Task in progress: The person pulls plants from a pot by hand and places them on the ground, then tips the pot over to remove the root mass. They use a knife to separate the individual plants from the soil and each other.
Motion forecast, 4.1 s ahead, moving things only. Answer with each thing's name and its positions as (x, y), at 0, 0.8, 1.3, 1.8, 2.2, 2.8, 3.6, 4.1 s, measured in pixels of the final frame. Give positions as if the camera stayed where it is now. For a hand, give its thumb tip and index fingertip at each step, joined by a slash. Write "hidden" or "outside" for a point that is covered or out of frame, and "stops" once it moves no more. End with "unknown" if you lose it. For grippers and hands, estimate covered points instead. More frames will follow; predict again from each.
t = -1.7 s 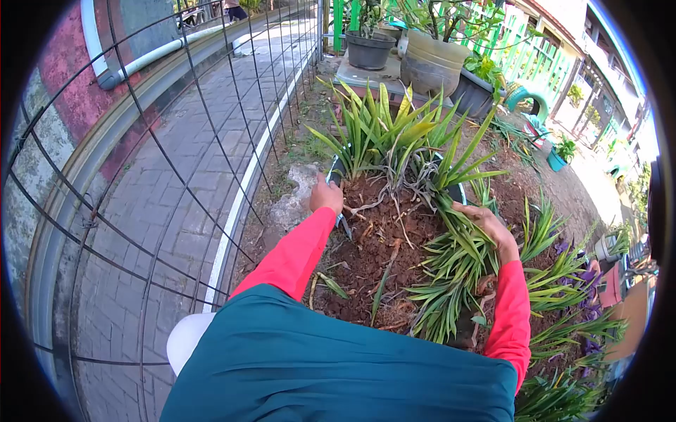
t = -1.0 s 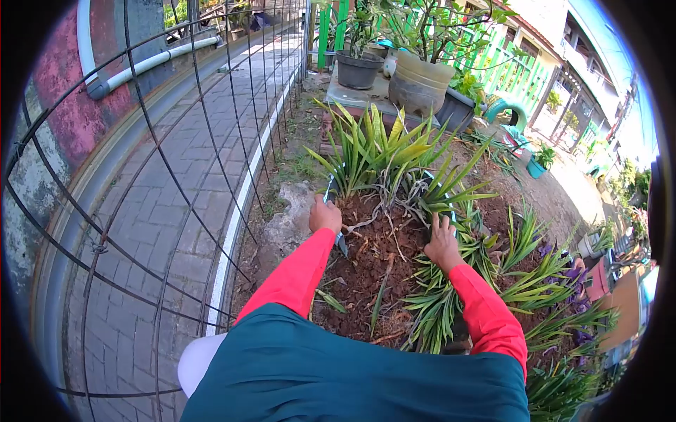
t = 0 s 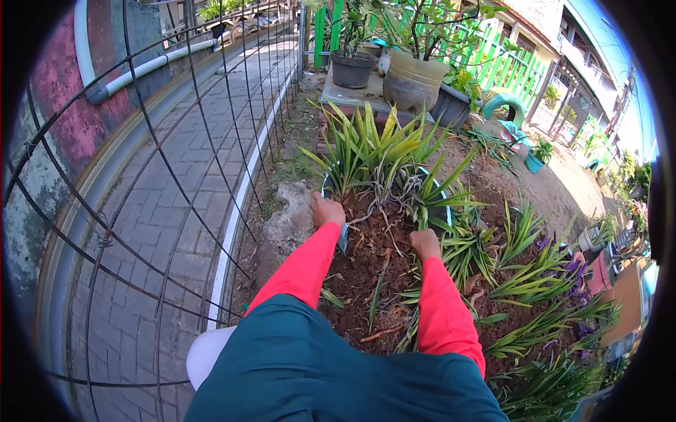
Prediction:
large black pot with light blue rim: (382, 217) (385, 231) (385, 232) (386, 228) (384, 226) (398, 221) (397, 229) (397, 231)
snake plant clump with root mass: (375, 185) (381, 191) (382, 194) (383, 191) (382, 187) (390, 188) (387, 196) (387, 199)
left hand: (328, 200)/(317, 196) (330, 195)/(322, 188) (332, 196)/(323, 189) (328, 192)/(319, 182) (484, 245)/(485, 233) (453, 245)/(463, 223) stops
right hand: (416, 236)/(416, 240) (408, 259)/(412, 262) (403, 277)/(407, 277) (407, 281)/(416, 280) (405, 276)/(410, 275) (403, 270)/(396, 267) (418, 287)/(412, 281) (413, 297)/(412, 292)

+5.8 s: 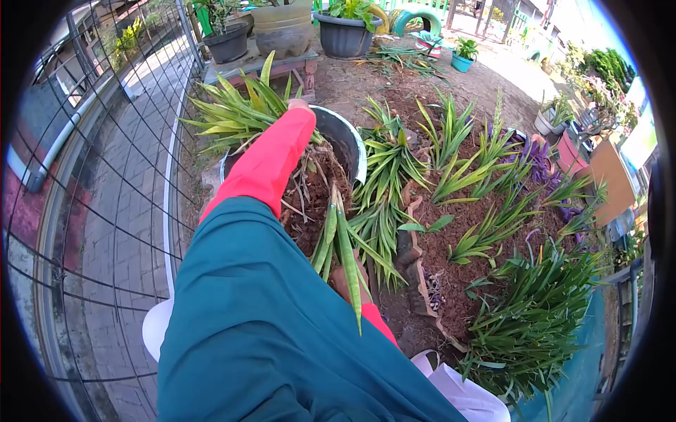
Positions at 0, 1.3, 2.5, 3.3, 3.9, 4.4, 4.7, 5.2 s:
large black pot with light blue rim: (317, 158) (296, 164) (299, 158) (294, 169) stops
snake plant clump with root mass: (283, 132) (263, 181) (259, 210) (265, 222) (262, 230) (262, 237) (241, 255) (246, 244)
long rusty knife: hidden hidden (369, 309) (369, 309) (369, 309) (365, 319) (283, 415) (283, 415)
small snake plant shoot with white stem: hidden hidden hidden (259, 205) (258, 213) (254, 215) (241, 232) (254, 214)
left hand: (299, 113)/(295, 110) (295, 206)/(288, 188) (303, 254)/(285, 231) (299, 273)/(283, 250) (298, 285)/(281, 261) (296, 290)/(276, 268) (304, 289)/(296, 273) (258, 227)/(243, 220)
right hand: (335, 266)/(346, 261) (329, 273)/(349, 256) (323, 301)/(322, 295) (334, 314)/(344, 305) (339, 310)/(343, 307) (382, 348)/(385, 350) (375, 306)/(376, 301) (273, 252)/(276, 248)

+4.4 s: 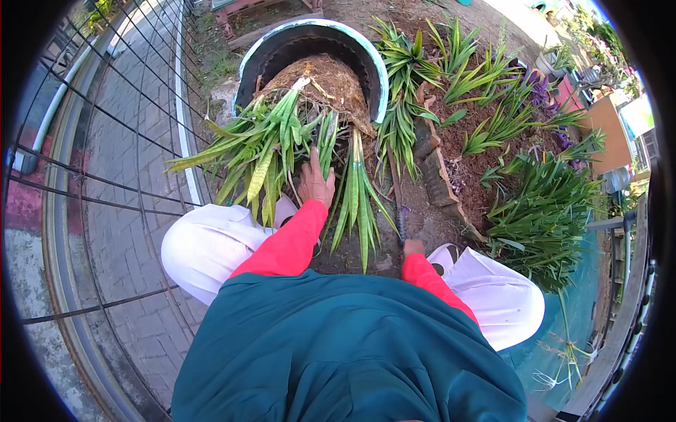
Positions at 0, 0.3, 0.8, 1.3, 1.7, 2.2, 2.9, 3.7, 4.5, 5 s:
snake plant clump with root mass: (296, 121) (287, 125) (290, 117) (290, 113) (284, 113) (272, 119) (276, 123) (286, 117) (298, 113) (298, 113)
small snake plant shoot with white stem: (288, 100) (287, 103) (290, 97) (290, 94) (290, 100) (304, 97) (307, 78) (357, 85) (397, 170) (349, 186)
small orange root piece: hidden hidden hidden hidden hidden hidden hidden (317, 81) (370, 117) (368, 131)
left hand: (331, 171)/(312, 149) (350, 154)/(343, 136) (293, 110)/(275, 108) (287, 100)/(283, 102) (289, 100)/(287, 102) (290, 110)/(276, 108) (295, 119)/(291, 110) (295, 118)/(290, 114) (391, 153)/(389, 171) (365, 167)/(367, 173)
right hand: (405, 240)/(407, 244) (404, 186)/(404, 182) (319, 119)/(320, 119) (305, 89)/(305, 87) (282, 89)/(298, 87) (292, 85)/(290, 95) (307, 87)/(311, 81) (356, 93)/(363, 93) (387, 175)/(386, 164) (406, 188)/(402, 184)

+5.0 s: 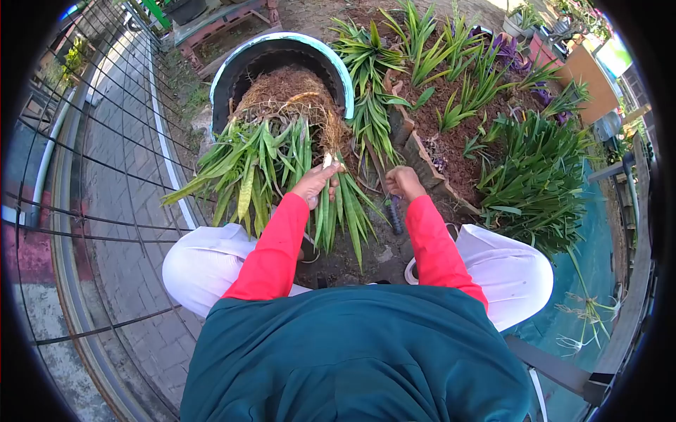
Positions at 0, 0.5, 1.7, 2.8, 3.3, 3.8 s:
long rusty knife: (387, 195) (388, 187) (427, 174) (429, 151) (458, 134) (494, 132)
small snake plant shoot with white stem: (325, 185) (342, 180) (382, 176) (365, 159) hidden hidden
small orange root piece: (332, 129) (373, 131) (416, 154) (427, 136) (427, 136) (438, 133)
left hand: (337, 164)/(342, 170) (351, 165)/(355, 173) (397, 168)/(392, 178) (373, 153)/(367, 156) (393, 20)/(360, 11) (440, 128)/(434, 125)
right hand: (388, 177)/(383, 174) (389, 218)/(396, 211) (431, 217)/(444, 214) (424, 206)/(431, 205) (440, 189)/(442, 187) (460, 176)/(464, 177)

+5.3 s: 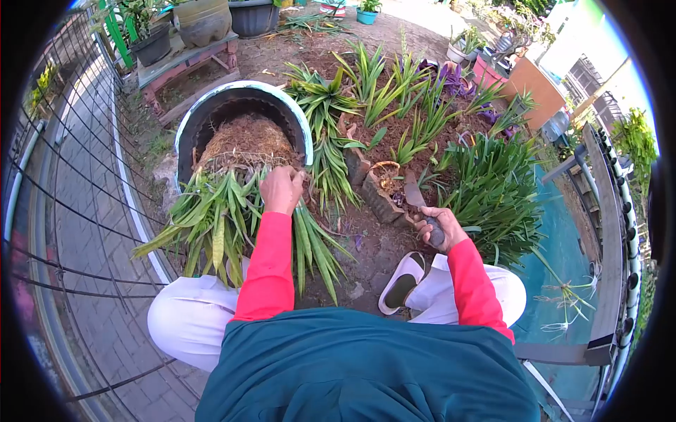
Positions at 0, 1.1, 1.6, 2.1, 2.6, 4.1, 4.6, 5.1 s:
snake plant clump with root mass: (238, 174) (232, 180) (235, 177) (235, 180) (228, 178) stops
long rusty knife: (418, 203) (331, 217) (330, 218) (348, 226) hidden hidden hidden hidden
snake plant shoot with long green leaves: hidden (277, 207) (281, 207) (276, 212) (275, 210) (322, 192) (333, 211) (319, 232)
fibrous root clump with orange rhizome: hidden hidden hidden hidden hidden (271, 150) (281, 156) (288, 173)
left hand: (301, 175)/(295, 178) (278, 190)/(260, 178) (275, 180)/(259, 170) (260, 183)/(257, 176) (255, 187)/(253, 177) (262, 177)/(225, 150) (262, 179)/(229, 147) (309, 195)/(316, 201)
right hand: (423, 206)/(419, 215) (356, 257)/(365, 248) (352, 259)/(361, 253) (355, 251)/(363, 241) (263, 180)/(260, 185) (283, 168)/(294, 174) (309, 187)/(306, 192) (306, 213)/(304, 213)

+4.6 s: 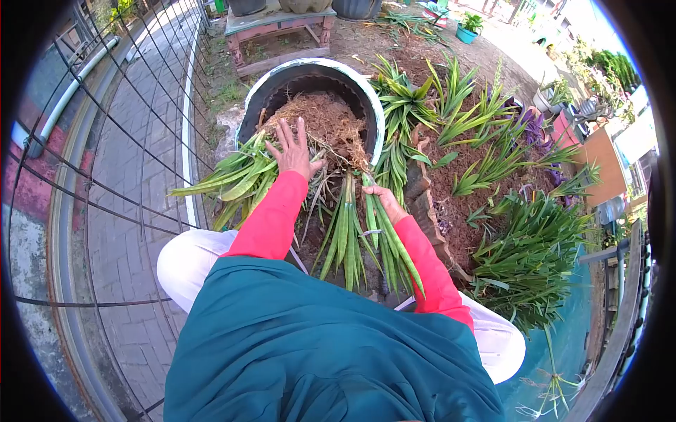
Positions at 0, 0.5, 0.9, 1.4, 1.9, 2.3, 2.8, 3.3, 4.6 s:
long rusty knife: hidden hidden (384, 251) (386, 236) (393, 211) (413, 236) (444, 233) (454, 226) (433, 232)
snake plant shoot with long green leaves: (380, 216) (359, 232) (346, 235) (350, 235) (377, 254) (388, 253) (369, 227) (372, 218) (367, 231)
fibrous root clump with orange rhizome: (349, 146) (349, 165) (348, 165) (353, 163) (364, 170) (412, 178) (422, 172) (428, 158) (428, 158)
left hand: (322, 161)/(300, 120) (363, 193)/(367, 201) (348, 198)/(350, 204) (361, 201)/(359, 205) (387, 224)/(384, 224) (409, 230)/(406, 221) (394, 204)/(403, 195) (398, 190)/(412, 184) (396, 221)/(393, 203)
right hand: (366, 186)/(360, 189) (353, 208)/(351, 207) (385, 237)/(389, 235) (386, 268)/(395, 259) (386, 249)/(394, 244) (411, 257)/(414, 254) (425, 280)/(430, 264) (430, 273)/(438, 258) (429, 265)/(436, 270)

